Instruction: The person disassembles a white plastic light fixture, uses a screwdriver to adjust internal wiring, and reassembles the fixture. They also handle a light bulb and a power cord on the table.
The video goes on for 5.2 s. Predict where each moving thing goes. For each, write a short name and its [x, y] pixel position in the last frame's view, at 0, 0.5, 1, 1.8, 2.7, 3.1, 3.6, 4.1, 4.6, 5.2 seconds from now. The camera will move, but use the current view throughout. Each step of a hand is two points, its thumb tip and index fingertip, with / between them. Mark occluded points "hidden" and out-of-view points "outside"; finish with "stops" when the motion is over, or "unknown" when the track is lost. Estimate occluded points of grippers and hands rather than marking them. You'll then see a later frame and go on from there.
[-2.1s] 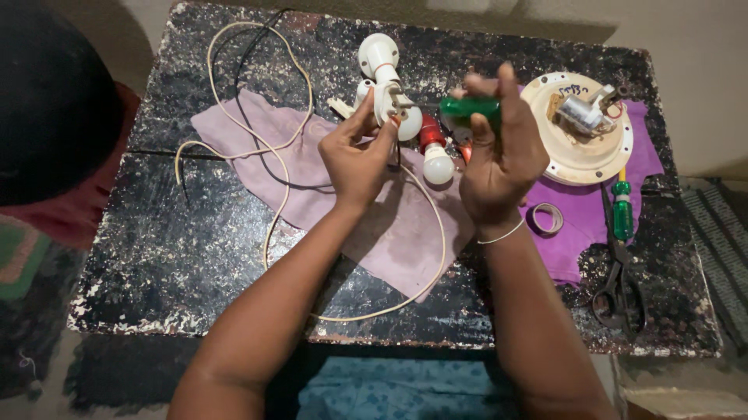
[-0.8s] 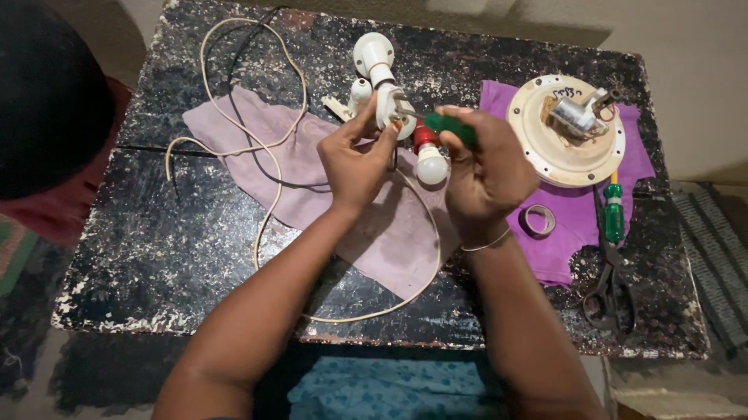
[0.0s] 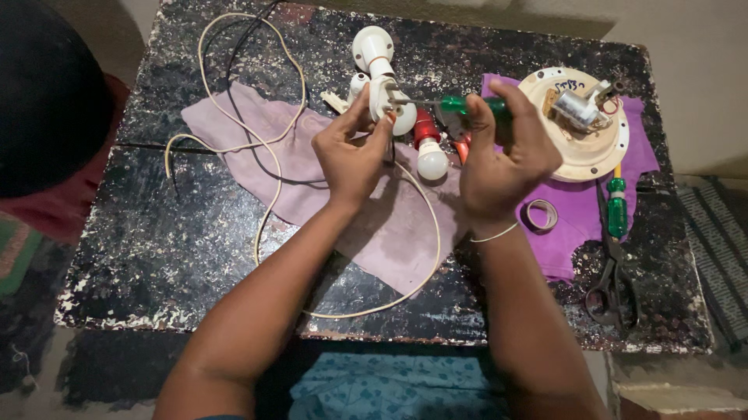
small green-handled screwdriver: [456, 104] [436, 113] [451, 97] [445, 106] [434, 109] [443, 104] [442, 101] [452, 98] [448, 108] [446, 107]
right hand: [475, 95]/[491, 81] [439, 116]/[458, 104] [466, 97]/[487, 62] [454, 107]/[478, 85] [441, 109]/[462, 98] [454, 100]/[474, 85] [449, 104]/[473, 76] [458, 101]/[491, 66] [456, 105]/[477, 96] [460, 107]/[477, 85]

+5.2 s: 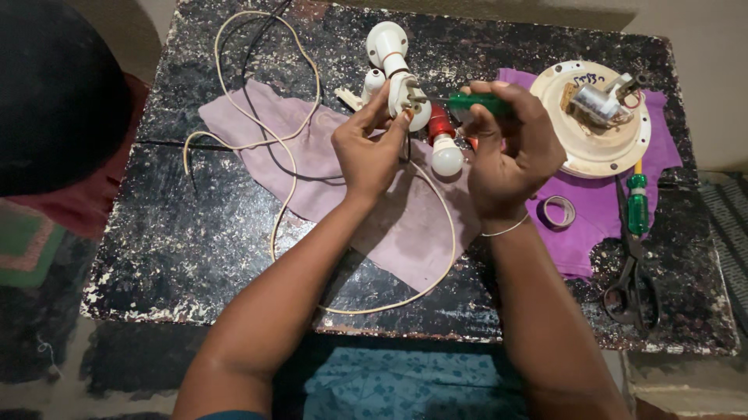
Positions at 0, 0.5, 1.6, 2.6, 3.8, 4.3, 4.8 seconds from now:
small green-handled screwdriver: [465, 103] [476, 102] hidden [514, 137] stops
white three-pin plug: [402, 94] [407, 95] [341, 118] outside [191, 215] [234, 225] [276, 235]
cream-white wire: [283, 210] [287, 208] [287, 207] [318, 241] [387, 241] [409, 220] [432, 258]
black wire: [267, 142] [267, 142] [267, 142] [296, 120] [347, 135] [348, 114] [322, 140]
left hand: [405, 116]/[388, 80] [408, 113]/[390, 77] [326, 86]/[345, 97] outside [198, 184]/[194, 164] [317, 140]/[312, 136] [292, 42]/[312, 62]
right hand: [479, 102]/[497, 80] [499, 101]/[522, 87] [493, 117]/[501, 112] [332, 211]/[336, 192] [371, 154]/[367, 126] [394, 133]/[388, 106] [371, 185]/[350, 169]

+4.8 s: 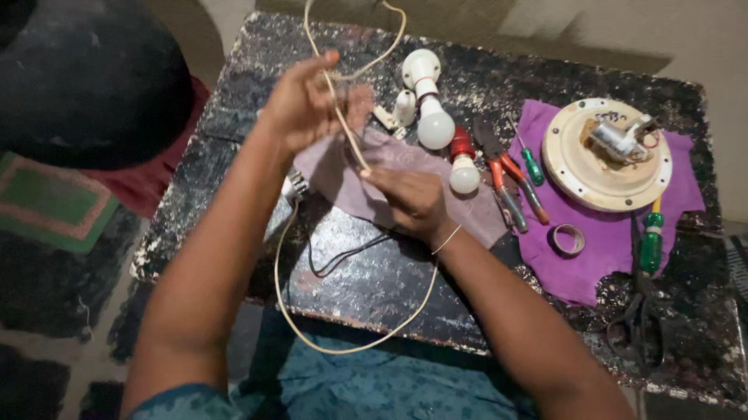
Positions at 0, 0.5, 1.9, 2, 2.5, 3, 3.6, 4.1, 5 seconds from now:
cream-white wire: [435, 268] [341, 187] [384, 219] [384, 220] [381, 220] [383, 211] [396, 215] [441, 193] [414, 184]
black wire: [348, 146] [323, 116] [378, 206] [372, 208] [358, 185] [343, 174] [368, 199] [332, 176] [314, 163]
left hand: [331, 55]/[348, 74] outside [412, 115]/[433, 105] [414, 135]/[435, 115] [343, 110]/[357, 91] [311, 66]/[313, 72] [351, 94]/[354, 82] [297, 69]/[305, 58] [253, 93]/[229, 29]
right hand: [385, 191]/[366, 173] [366, 215]/[355, 198] [408, 165]/[412, 122] [422, 149]/[417, 128] [423, 143]/[419, 133] [445, 139]/[444, 122] [427, 153]/[449, 108] [502, 130]/[493, 125] [480, 134]/[476, 121]

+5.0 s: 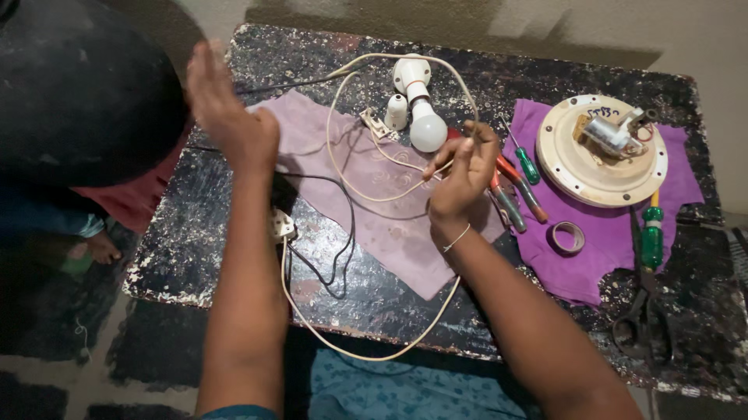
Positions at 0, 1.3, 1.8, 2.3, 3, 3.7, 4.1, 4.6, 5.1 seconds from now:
cream-white wire: [409, 190] [414, 269] [419, 266] [407, 226] [402, 225] [391, 242] [387, 253] [391, 251] [405, 240]
black wire: [310, 176] [331, 176] [362, 198] [250, 57] [105, 140] [203, 209] [355, 174] [349, 110] [326, 183]
left hand: [245, 111]/[219, 50] [325, 112]/[336, 98] [353, 130]/[359, 99] [228, 77]/[224, 70] [37, 248]/[40, 219] [105, 294]/[132, 296] [257, 235]/[261, 236] [349, 106]/[334, 106] [324, 77]/[333, 80]
right hand: [470, 137]/[466, 125] [374, 187]/[379, 132] [402, 162]/[400, 154] [459, 136]/[447, 142] [454, 137]/[446, 155] [393, 168]/[416, 151] [381, 187]/[400, 161] [372, 192]/[398, 176] [410, 154]/[403, 167]

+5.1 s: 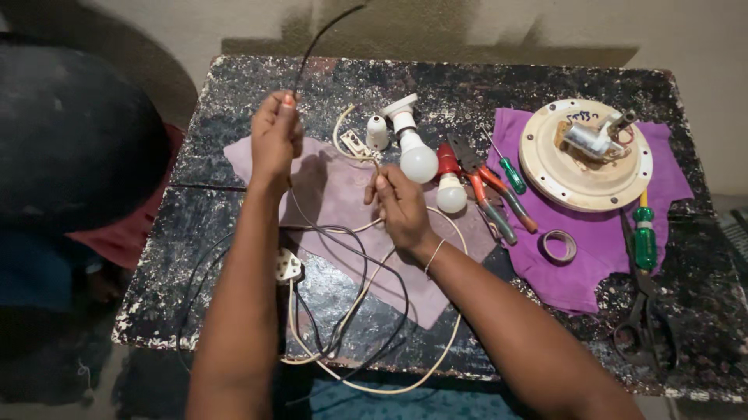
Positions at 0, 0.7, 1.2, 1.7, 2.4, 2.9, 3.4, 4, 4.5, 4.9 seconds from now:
cream-white wire: [380, 264] [375, 275] [399, 276] [386, 260] [382, 261] [390, 271] [390, 271] [380, 265] [398, 276] [413, 285]
black wire: [299, 210] [316, 225] [320, 221] [321, 218] [314, 231] [312, 238] [309, 245] [307, 233] [315, 242] [328, 255]
white plastic bulb holder: [400, 111] [400, 111] [400, 111] [347, 124] [327, 150] [337, 151] [334, 152] [313, 134] [339, 148] [368, 166]
large white light bulb: [416, 157] [416, 157] [403, 158] [397, 163] [392, 162] [404, 168] [398, 176] [424, 157] [407, 157] [387, 182]
left hand: [289, 104]/[298, 107] [322, 121]/[348, 132] [340, 124]/[354, 130] [318, 108]/[322, 119] [327, 120]/[338, 126] [327, 121]/[337, 146] [323, 118]/[336, 145] [298, 104]/[316, 129] [316, 116]/[334, 142] [365, 148]/[373, 145]
right hand: [378, 176]/[372, 189] [370, 181]/[370, 179] [397, 174]/[419, 139] [406, 176]/[423, 137] [420, 176]/[428, 133] [401, 165]/[407, 148] [393, 182]/[405, 157] [442, 150]/[440, 137] [397, 171]/[412, 137] [394, 162]/[397, 137]

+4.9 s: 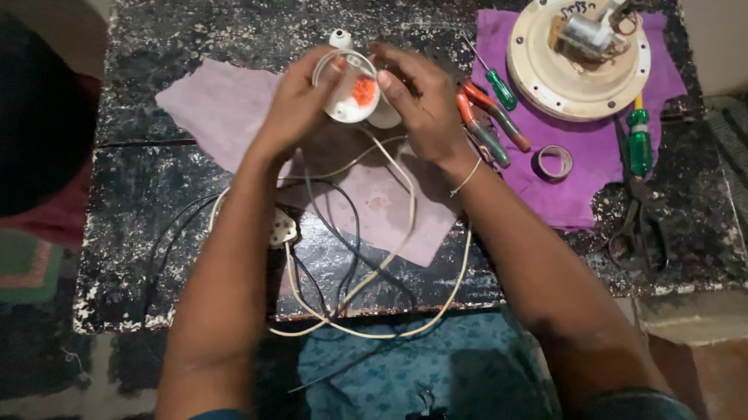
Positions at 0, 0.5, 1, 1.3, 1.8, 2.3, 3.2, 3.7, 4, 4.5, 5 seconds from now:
cream-white wire: [413, 222] [413, 233] [413, 233] [413, 233] [413, 233] [413, 233] [424, 227] [401, 220] [407, 229] [400, 236] [395, 232]
black wire: [312, 201] [348, 220] [341, 162] [363, 233] [322, 203] [306, 187] [343, 167] [458, 166] [445, 186] [440, 228] [426, 198]
white plastic bulb holder: [347, 86] [399, 89] [398, 82] [398, 86] [382, 103] [391, 133] [388, 155] [388, 155] [388, 155] [386, 162] [405, 102]
left hand: [338, 66]/[347, 62] [396, 103]/[399, 66] [453, 231]/[500, 194] [419, 131]/[411, 69] [359, 86]/[372, 71] [317, 47]/[329, 58] [371, 81]/[385, 79] [297, 52]/[332, 54] [324, 80]/[333, 99] [300, 96]/[291, 99] [402, 160]/[406, 66]
right hand: [378, 79]/[377, 46] [386, 66]/[385, 56] [400, 54]/[399, 47] [397, 57]/[396, 40] [380, 79]/[388, 17] [401, 87]/[392, 77] [434, 71]/[453, 37] [493, 54]/[544, 11] [444, 80]/[510, 11] [395, 152]/[407, 138] [424, 93]/[424, 89]

